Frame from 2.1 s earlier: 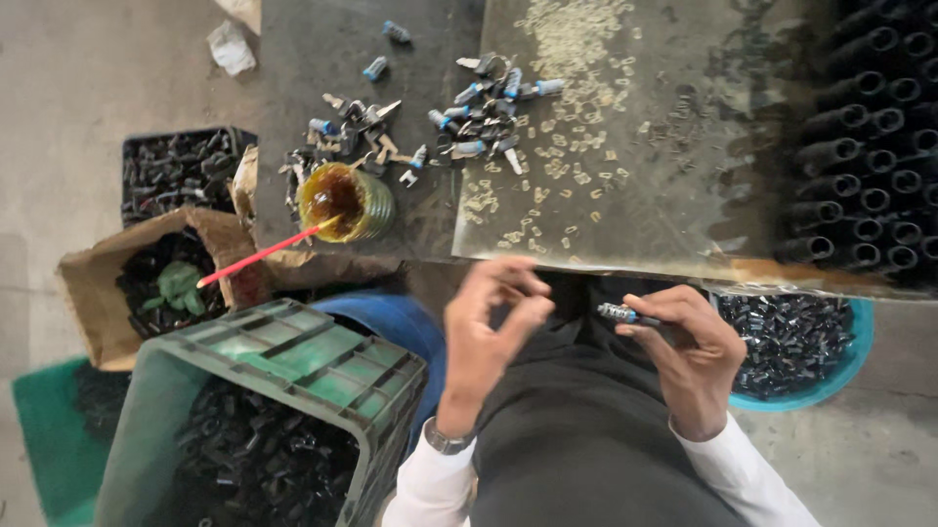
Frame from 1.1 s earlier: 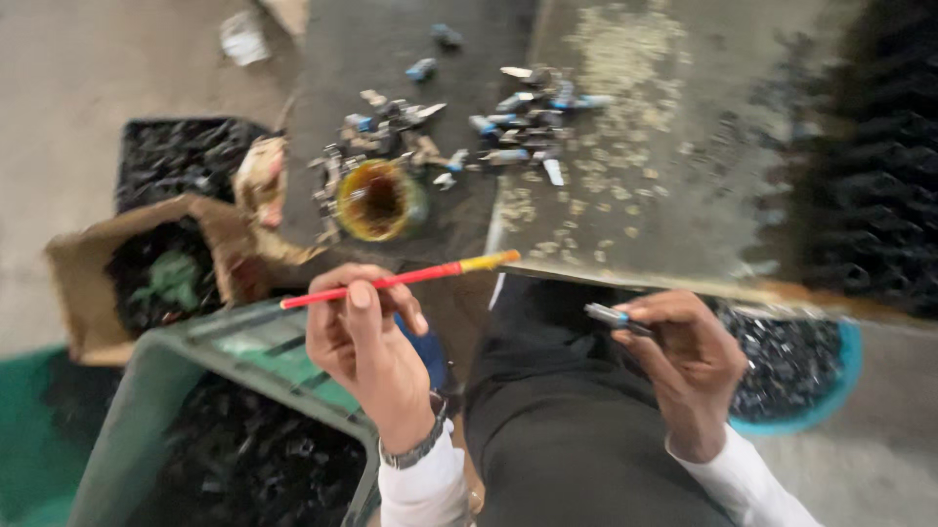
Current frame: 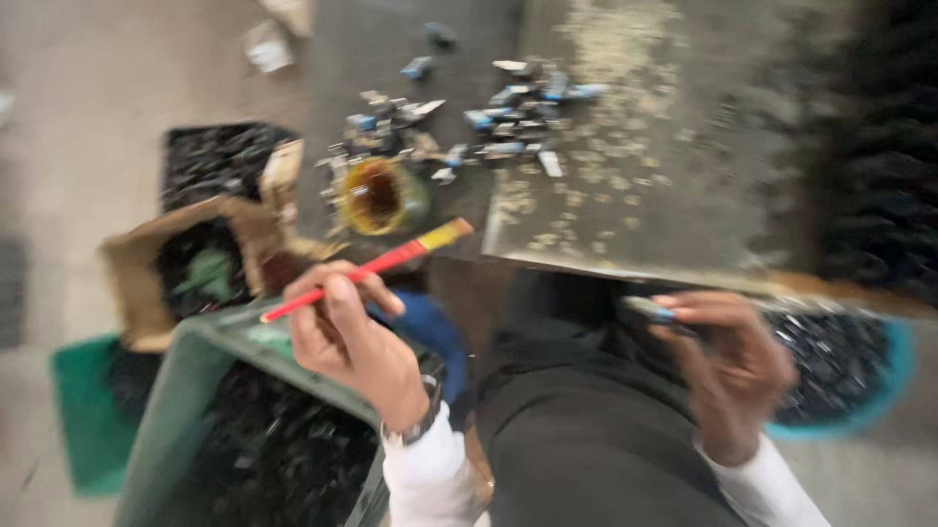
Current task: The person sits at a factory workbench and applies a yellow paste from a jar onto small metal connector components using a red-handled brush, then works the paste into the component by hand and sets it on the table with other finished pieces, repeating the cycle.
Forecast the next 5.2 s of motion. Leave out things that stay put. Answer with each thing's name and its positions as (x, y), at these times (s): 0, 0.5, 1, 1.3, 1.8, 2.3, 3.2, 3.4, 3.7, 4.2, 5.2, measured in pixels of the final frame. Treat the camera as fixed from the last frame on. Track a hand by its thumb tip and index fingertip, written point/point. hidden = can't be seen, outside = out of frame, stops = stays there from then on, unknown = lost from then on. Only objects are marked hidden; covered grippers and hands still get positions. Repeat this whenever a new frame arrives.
red-handled brush: (369, 268) (295, 226) stops
metal lock cylinder with blue band: (503, 149) (503, 149) (588, 228) (643, 278) (696, 348) (660, 309) (644, 293) (645, 286) (657, 298) (625, 294) (657, 286)
left hand: (332, 282)/(342, 273) (434, 268)/(427, 264) (524, 141)/(517, 143) (632, 308)/(629, 302) (608, 202)/(626, 179) (605, 268)/(599, 227) (601, 275)/(596, 268) (612, 275)/(608, 270) (622, 276)/(619, 273) (596, 279)/(594, 274) (595, 271)/(597, 265)
right hand: (666, 327)/(683, 313) (789, 358)/(806, 357) (769, 343)/(782, 336) (683, 304)/(624, 295) (665, 337)/(646, 343) (658, 324)/(633, 296) (639, 304)/(625, 276) (636, 283)/(627, 260) (642, 280)/(646, 262) (626, 286)/(613, 270) (657, 295)/(647, 276)

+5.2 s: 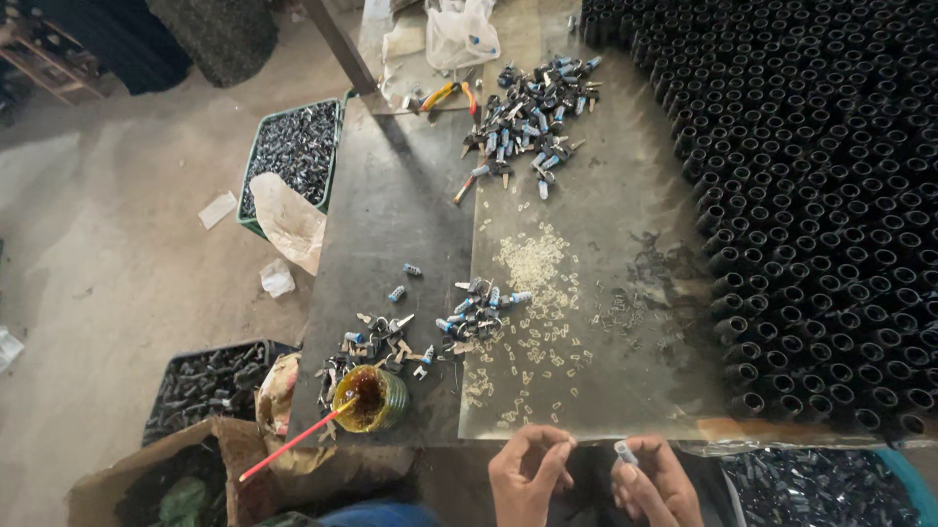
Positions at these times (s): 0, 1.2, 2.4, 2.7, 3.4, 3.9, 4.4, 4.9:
red-handled brush: (299, 438) (299, 438) (299, 438) (299, 438) (297, 438) (285, 441) (413, 474) (479, 472)
metal lock cylinder with blue band: (626, 454) (612, 467) (618, 479) (603, 512) (594, 489) (584, 496) (571, 471) (589, 457)
left hand: (564, 446)/(564, 441) (596, 470)/(592, 460) (605, 491)/(600, 479) (561, 478)/(562, 462) (322, 436)/(324, 455) (287, 434)/(293, 426) (378, 481)/(394, 482) (454, 471)/(458, 475)
right hand: (631, 463)/(619, 446) (616, 491)/(623, 479) (641, 511)/(639, 494) (625, 523)/(618, 509) (612, 492)/(600, 468) (602, 504)/(594, 476) (582, 488)/(597, 471) (595, 475)/(612, 462)

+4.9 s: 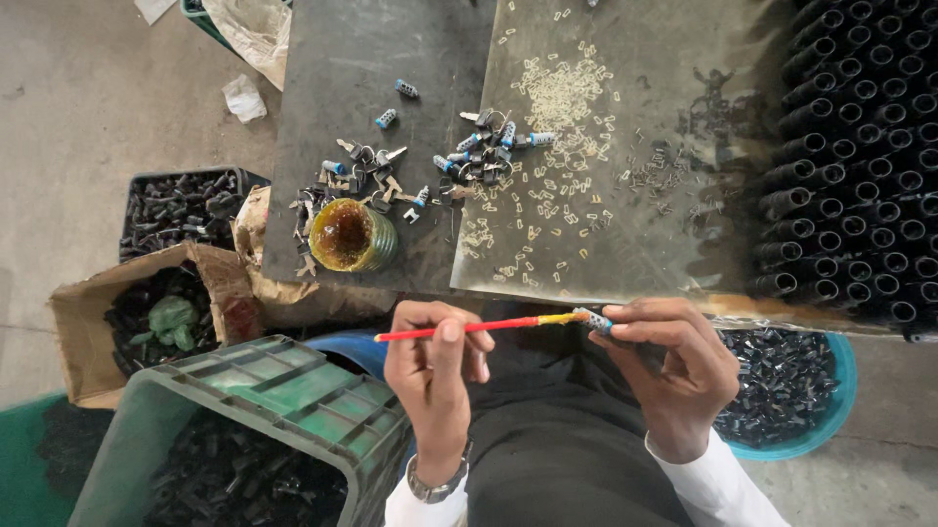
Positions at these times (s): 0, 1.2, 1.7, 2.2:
red-handled brush: (481, 326) (266, 272) stops
metal lock cylinder with blue band: (539, 139) (539, 139) (508, 129) (475, 202)
left hand: (447, 320)/(450, 324) (489, 208)/(486, 199) (505, 137)/(496, 122) (467, 203)/(469, 189)
right hand: (596, 337)/(620, 327) (747, 369)/(761, 360) (715, 389)/(720, 371) unknown

